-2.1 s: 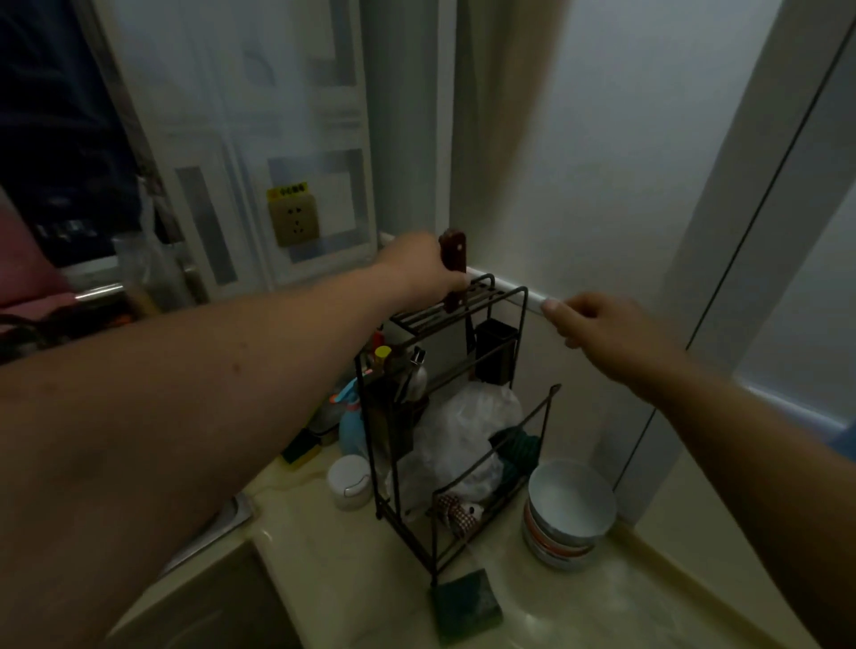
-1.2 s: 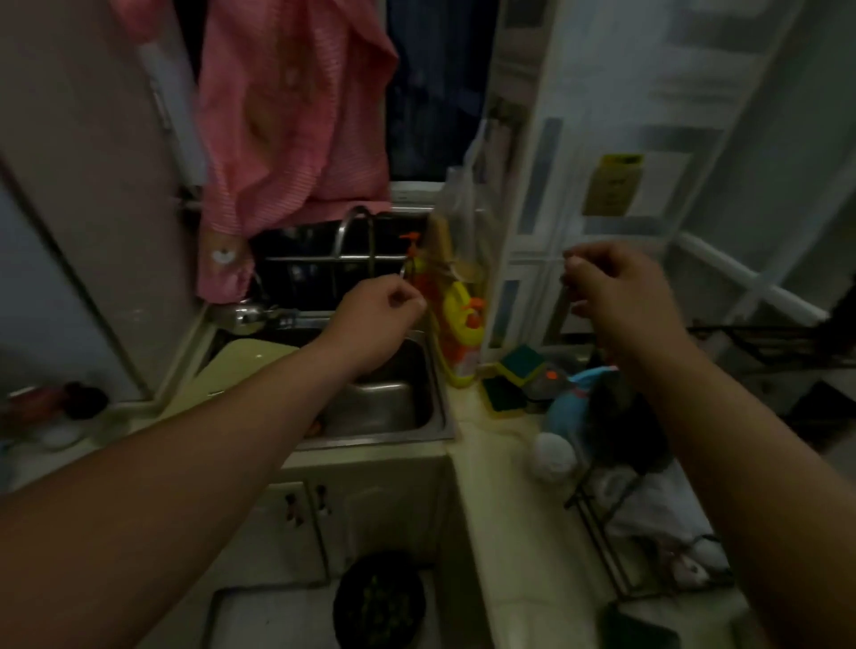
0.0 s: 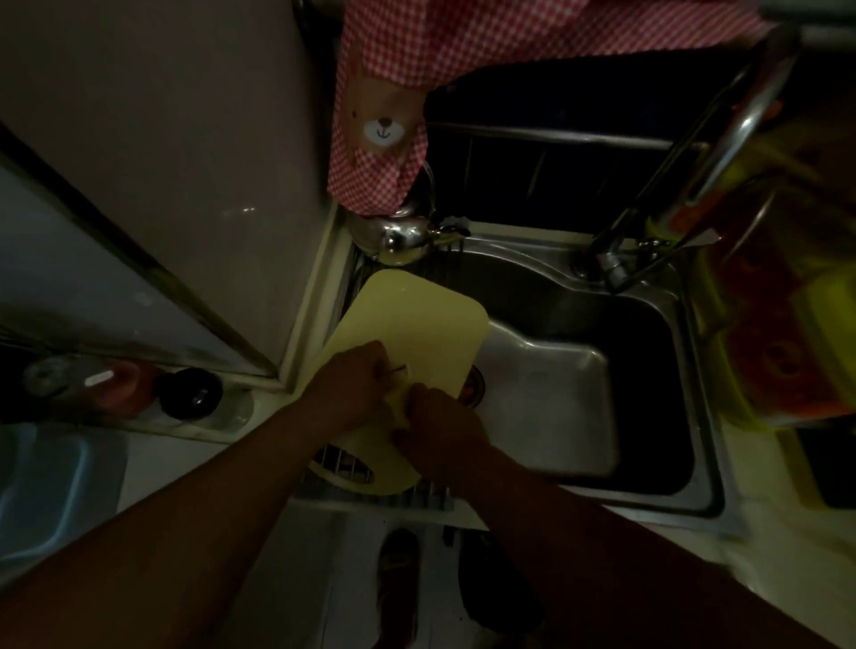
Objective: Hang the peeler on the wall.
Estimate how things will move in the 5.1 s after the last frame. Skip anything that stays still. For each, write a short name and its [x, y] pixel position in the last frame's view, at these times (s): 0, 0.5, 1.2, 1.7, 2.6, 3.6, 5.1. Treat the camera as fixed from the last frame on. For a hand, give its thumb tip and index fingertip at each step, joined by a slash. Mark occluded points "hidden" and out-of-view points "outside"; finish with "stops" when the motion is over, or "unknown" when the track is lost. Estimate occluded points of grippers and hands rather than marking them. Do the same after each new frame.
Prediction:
yellow peeler: [399, 399] outside hidden outside hidden hidden outside
yellow cutting board: [401, 368] [401, 368] [401, 368] [401, 368] [401, 368] [413, 374] [678, 433]
left hand: [393, 377]/[378, 378] [814, 308]/[824, 316] outside outside [544, 308]/[549, 316] [398, 391]/[388, 345] [672, 330]/[629, 372]
right hand: [394, 429]/[409, 404] [819, 363]/[791, 326] outside outside [647, 319]/[645, 338] [478, 324]/[479, 329] [753, 407]/[776, 332]

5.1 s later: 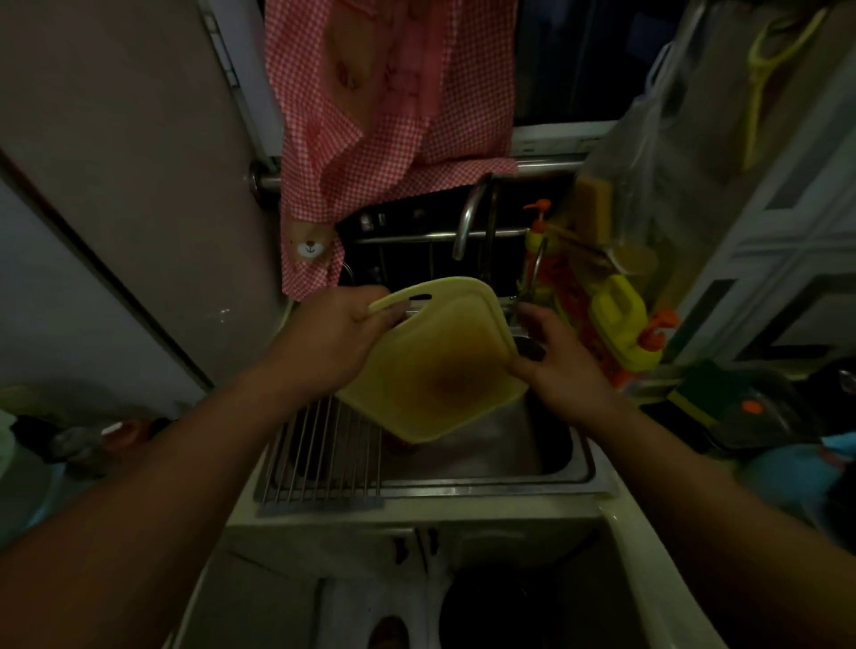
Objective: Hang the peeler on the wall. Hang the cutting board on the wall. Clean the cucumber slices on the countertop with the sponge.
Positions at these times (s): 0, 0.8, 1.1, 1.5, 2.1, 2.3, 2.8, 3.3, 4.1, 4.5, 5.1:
yellow cutting board: [436, 361] [649, 524] outside hidden hidden hidden hidden hidden hidden hidden hidden
left hand: [402, 304]/[397, 330] [546, 445]/[560, 428] outside unknown
right hand: [503, 354]/[510, 313] outside/[835, 499] unknown

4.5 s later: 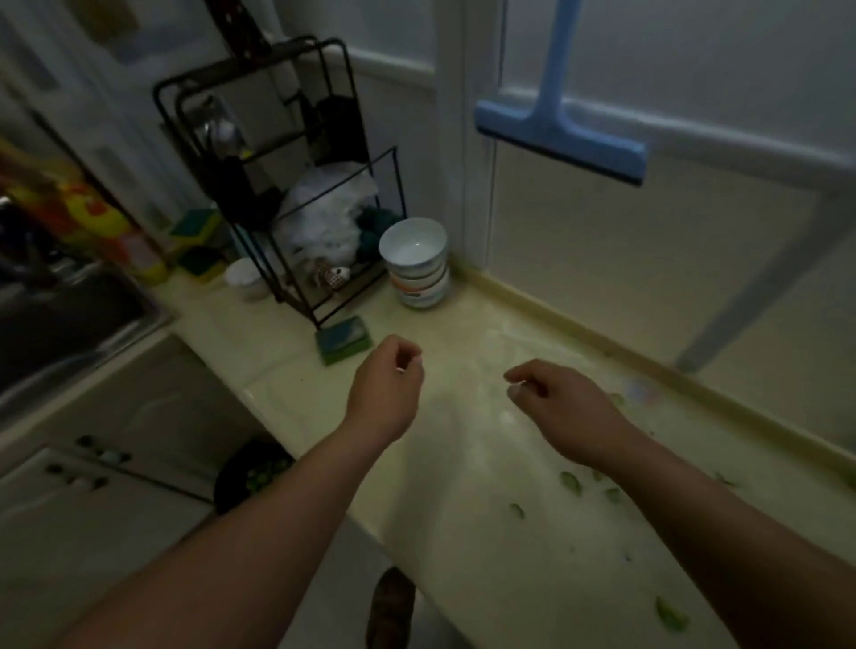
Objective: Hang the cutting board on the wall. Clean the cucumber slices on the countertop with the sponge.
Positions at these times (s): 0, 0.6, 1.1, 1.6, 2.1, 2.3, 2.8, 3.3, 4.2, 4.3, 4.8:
green sponge: [344, 340] [353, 333] [534, 361] [843, 538] outside outside outside outside [806, 507] [746, 505] [705, 523]
bunch of cucumber slices: [593, 479] [593, 479] [593, 479] [593, 479] [593, 479] [593, 479] [593, 479] [639, 471] [655, 478] [656, 482] [595, 479]
left hand: [418, 358]/[423, 357] [349, 356]/[347, 327] [529, 391]/[524, 374] [723, 483]/[724, 459] [690, 459]/[696, 448] [641, 432]/[646, 424] [602, 409]/[600, 385] [629, 477]/[644, 464] [648, 487]/[667, 450] [654, 494]/[672, 466] [575, 497]/[582, 459]
right hand: [513, 385]/[506, 379] [396, 405]/[402, 405] [531, 358]/[523, 386] [846, 504]/[853, 507] outside outside outside [698, 502]/[702, 474] [786, 533]/[813, 500] [727, 538]/[744, 495] [602, 521]/[616, 479]

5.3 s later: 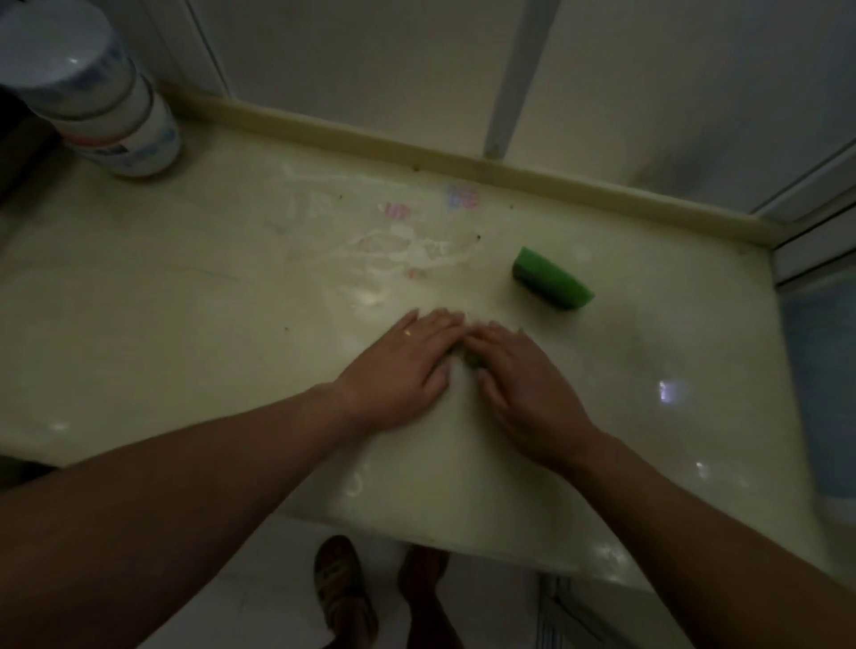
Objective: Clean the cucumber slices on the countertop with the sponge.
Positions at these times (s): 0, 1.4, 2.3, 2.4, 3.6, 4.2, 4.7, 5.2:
bunch of cucumber slices: [468, 356] [412, 416] [343, 434] hidden hidden hidden hidden hidden
left hand: [444, 369]/[464, 329] [386, 370]/[392, 328] [278, 418]/[293, 372] [285, 419]/[300, 372] [116, 410]/[147, 365] outside [117, 389]/[91, 322] [36, 318]/[35, 317]
right hand: [481, 375]/[472, 339] [526, 374]/[538, 338] [370, 394]/[389, 345] [318, 419]/[329, 365] [211, 386]/[232, 340] outside [89, 294]/[92, 291] [50, 313]/[56, 302]

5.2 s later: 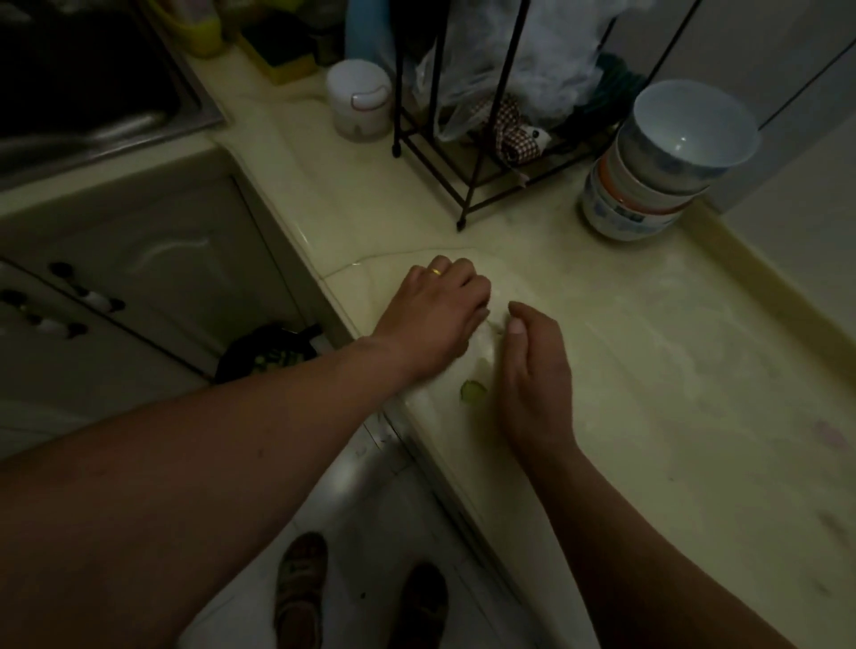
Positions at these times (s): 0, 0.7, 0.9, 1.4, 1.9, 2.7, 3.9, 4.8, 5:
bunch of cucumber slices: hidden [396, 284] [415, 299] [428, 302] [346, 278] [210, 239] [176, 399] stops
left hand: [487, 307]/[477, 300] [418, 285]/[403, 240] [445, 362]/[441, 255] [436, 291]/[433, 260] [300, 274]/[300, 247] [255, 265]/[280, 243] [188, 313]/[203, 306] [156, 315]/[133, 341] [163, 334]/[161, 287]
right hand: [522, 324]/[514, 308] [481, 308]/[494, 291] [482, 347]/[497, 312] [471, 307]/[468, 312] [349, 268]/[364, 236] [253, 188]/[228, 195] [221, 235]/[211, 259] [168, 311]/[171, 308] [128, 331]/[156, 294]

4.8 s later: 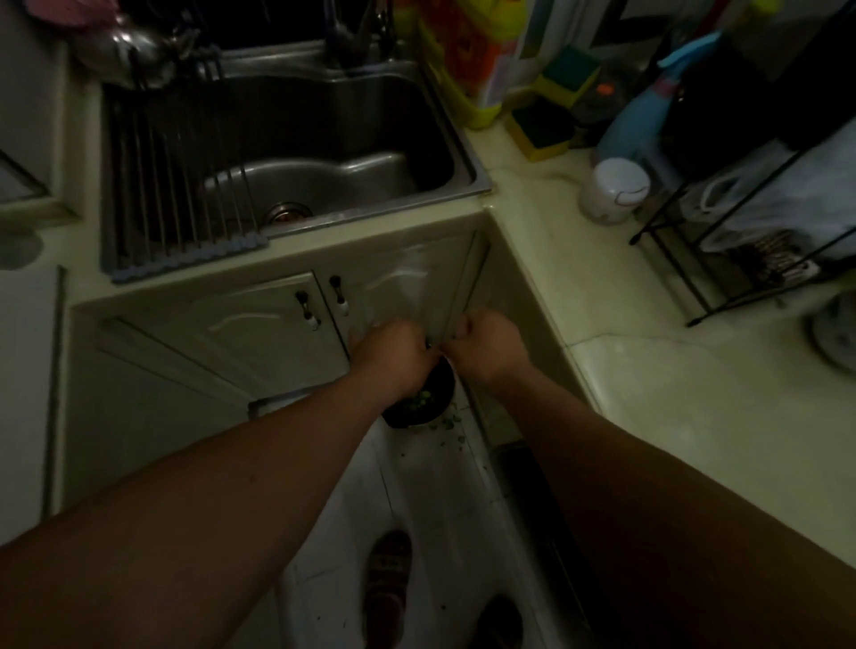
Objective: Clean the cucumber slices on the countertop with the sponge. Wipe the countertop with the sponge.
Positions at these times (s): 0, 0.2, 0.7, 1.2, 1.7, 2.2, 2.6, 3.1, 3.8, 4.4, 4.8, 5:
left hand: [436, 349]/[419, 366] [445, 367]/[438, 325] [554, 347]/[531, 365] outside outside outside outside outside outside outside outside outside
right hand: [453, 351]/[467, 353] [439, 365]/[448, 335] [594, 362]/[601, 349] outside outside outside outside outside outside outside outside outside

